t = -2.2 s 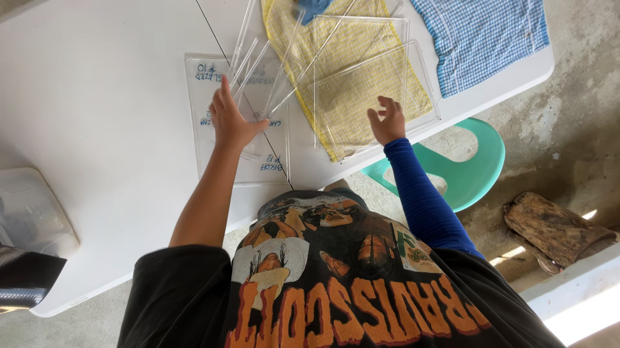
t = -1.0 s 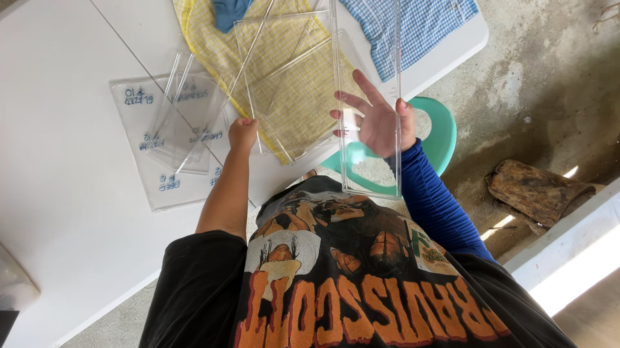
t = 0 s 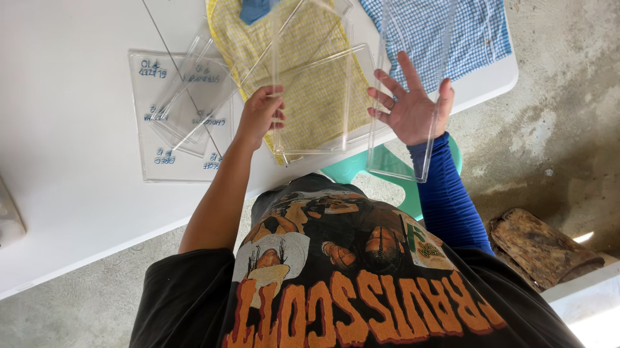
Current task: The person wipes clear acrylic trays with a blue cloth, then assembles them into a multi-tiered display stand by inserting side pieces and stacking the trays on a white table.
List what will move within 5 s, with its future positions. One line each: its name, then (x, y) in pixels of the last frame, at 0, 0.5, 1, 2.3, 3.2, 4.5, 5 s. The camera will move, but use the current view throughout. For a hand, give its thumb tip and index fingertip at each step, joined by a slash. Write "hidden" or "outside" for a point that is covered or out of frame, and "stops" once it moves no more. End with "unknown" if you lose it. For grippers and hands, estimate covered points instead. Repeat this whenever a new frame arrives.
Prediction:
long clear acrylic side panel: (412, 72) (388, 95) (392, 103) (394, 100) (384, 98) (316, 115) (332, 120)
large clear acrylic tray: (310, 77) (286, 103) (268, 111) (245, 112) (280, 101) (308, 129) (302, 164)
left hand: (280, 99)/(283, 91) (256, 125)/(263, 115) (215, 147)/(225, 133) (164, 149)/(178, 135) (220, 153)/(226, 145) (266, 138)/(259, 134) (232, 106)/(232, 110)
right hand: (452, 83)/(402, 54) (425, 114)/(378, 73) (439, 125)/(386, 64) (440, 129)/(387, 59) (404, 132)/(384, 52) (346, 125)/(306, 96) (387, 151)/(324, 110)

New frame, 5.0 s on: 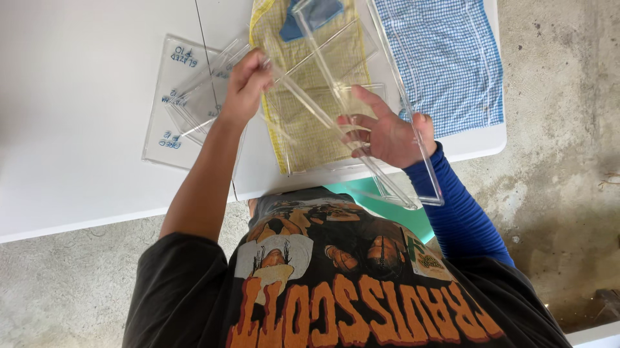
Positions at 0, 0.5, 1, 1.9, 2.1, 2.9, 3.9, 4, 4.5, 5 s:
long clear acrylic side panel: (368, 92) (344, 80) (328, 77) (393, 69) (402, 67) (377, 68) (389, 76) (393, 79) (389, 81) (405, 86)
large clear acrylic tray: (325, 135) (280, 146) (274, 131) (234, 143) (197, 131) (144, 130) (136, 123) stops
small clear acrylic panel: (218, 87) (218, 87) (218, 87) (218, 87) (218, 87) (218, 87) (252, 56) (251, 56) (243, 61) (269, 113)
left hand: (269, 71)/(268, 75) (229, 100)/(224, 105) (249, 98)/(237, 111) (184, 95)/(187, 115) (88, 88)/(111, 116) (112, 214)/(133, 201) (260, 120)/(242, 74) (259, 121)/(240, 72) (244, 126)/(221, 79) (269, 171)/(271, 136)
right hand: (418, 117)/(356, 89) (358, 141)/(377, 66) (333, 142)/(338, 77) (370, 118)/(411, 44) (375, 114)/(420, 42) (366, 105)/(389, 52) (371, 113)/(398, 82) (376, 114)/(403, 85) (375, 108)/(398, 78) (393, 113)/(409, 77)

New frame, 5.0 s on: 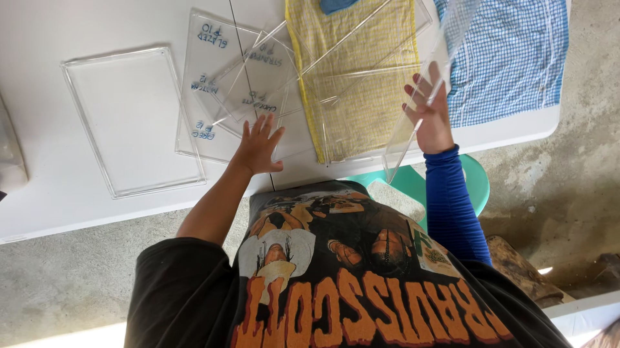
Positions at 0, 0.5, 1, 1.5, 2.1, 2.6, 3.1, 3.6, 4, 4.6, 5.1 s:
long clear acrylic side panel: (431, 77) (460, 83) (444, 77) (367, 82) (423, 75) (396, 79) (386, 80) (383, 82) (388, 80) (412, 80) (343, 106)
small clear acrylic panel: (281, 114) (314, 132) (323, 157) hidden hidden (321, 183) (322, 190) (313, 187) (294, 195) (218, 239) (217, 199)
left hand: (278, 164)/(280, 127) (309, 158)/(316, 112) (322, 144)/(323, 88) (264, 98)/(294, 62) (306, 103)/(296, 65) (337, 109)/(306, 64) (339, 114)/(317, 66) (345, 126)/(318, 67) (347, 130)/(316, 67) (317, 156)/(305, 74) (293, 172)/(288, 74)
right hand: (416, 110)/(435, 64) (501, 101)/(448, 60) (466, 108)/(433, 56) (412, 109)/(354, 66) (475, 90)/(410, 42) (440, 99)/(378, 57) (430, 101)/(368, 62) (430, 98)/(365, 63) (429, 105)/(370, 62) (447, 127)/(398, 64) (326, 168)/(360, 74)

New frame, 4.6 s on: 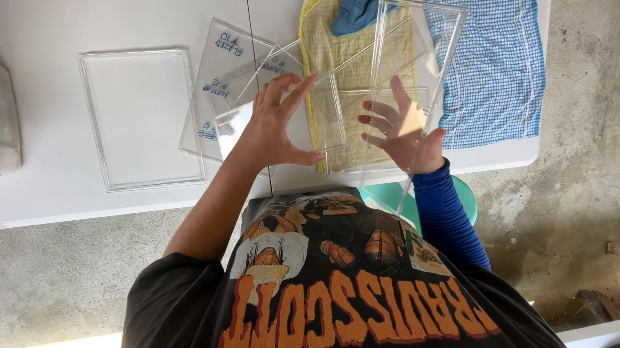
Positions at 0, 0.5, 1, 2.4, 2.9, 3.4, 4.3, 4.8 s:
long clear acrylic side panel: (409, 92) (344, 112) (313, 133) (319, 133) (319, 143) (327, 140) (332, 142) (335, 139)
small clear acrylic panel: (281, 121) (257, 122) (250, 141) (240, 139) (255, 144) (261, 143) (257, 144) (259, 149)
left hand: (317, 157)/(312, 78) (295, 167)/(298, 74) (284, 184)/(285, 95) (299, 187)/(294, 94) (300, 187)/(301, 103) (305, 186)/(314, 105) (308, 187)/(318, 106) (317, 186)/(319, 106)
right hand: (439, 133)/(396, 79) (324, 170)/(361, 84) (304, 174)/(321, 98) (305, 176)/(319, 104) (310, 190)/(329, 109) (324, 194)/(345, 92) (335, 202)/(347, 95) (359, 137)/(348, 92)

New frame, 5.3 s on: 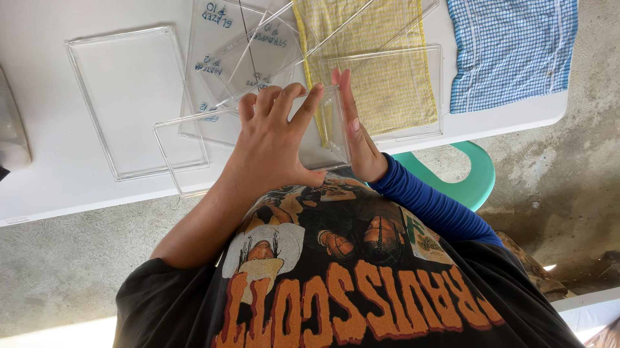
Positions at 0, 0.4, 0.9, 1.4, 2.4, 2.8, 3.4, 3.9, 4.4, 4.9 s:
long clear acrylic side panel: (335, 124) (332, 124) (343, 124) (351, 129) (362, 112) (364, 105) (359, 95) (363, 92) (376, 64) (398, 57)
small clear acrylic panel: (252, 140) (248, 139) (260, 127) (287, 133) (307, 120) (313, 119) (310, 111) (314, 107) (330, 88) (352, 78)
small clear acrylic panel: (250, 53) (250, 53) (250, 53) (250, 53) (250, 53) (272, 52) (243, 41) (193, 41) (212, 35) (212, 35)
long clear acrylic side panel: (327, 58) (327, 58) (327, 58) (327, 58) (327, 58) (327, 58) (327, 58) (327, 58) (357, 24) (371, 17)
left hand: (323, 172)/(316, 89) (324, 171)/(316, 87) (334, 171)/(331, 75) (269, 135)/(240, 72) (220, 86)/(244, 88) (265, 102)/(243, 51) (231, 91)/(197, 43) (209, 97)/(167, 65) (327, 39)/(324, 37) (344, 30)/(343, 22)
right hand: (356, 120)/(346, 70) (341, 139)/(349, 74) (338, 179)/(341, 69) (358, 172)/(361, 75) (292, 167)/(274, 86) (300, 165)/(284, 86) (299, 163)/(282, 84) (301, 159)/(286, 82) (310, 147)/(305, 62) (329, 144)/(329, 50)

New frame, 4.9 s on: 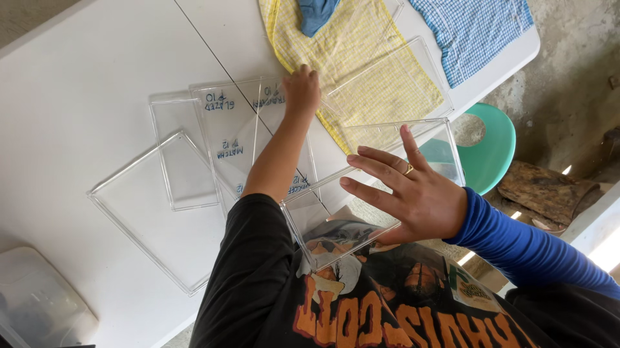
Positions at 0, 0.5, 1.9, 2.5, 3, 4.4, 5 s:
long clear acrylic side panel: (407, 155) (409, 160) (431, 165) stops
long clear acrylic side panel: (339, 72) (324, 65) (334, 259) (335, 256) (326, 260) (336, 269) (338, 270)
left hand: (314, 83)/(310, 77) (265, 67)/(262, 59) (323, 236)/(290, 199) (327, 261)/(284, 191) (326, 270)/(264, 195) (346, 267)/(284, 196) (346, 268)/(283, 198)
right hand: (378, 251)/(344, 182) (369, 240)/(335, 181) (379, 229)/(344, 182) stops

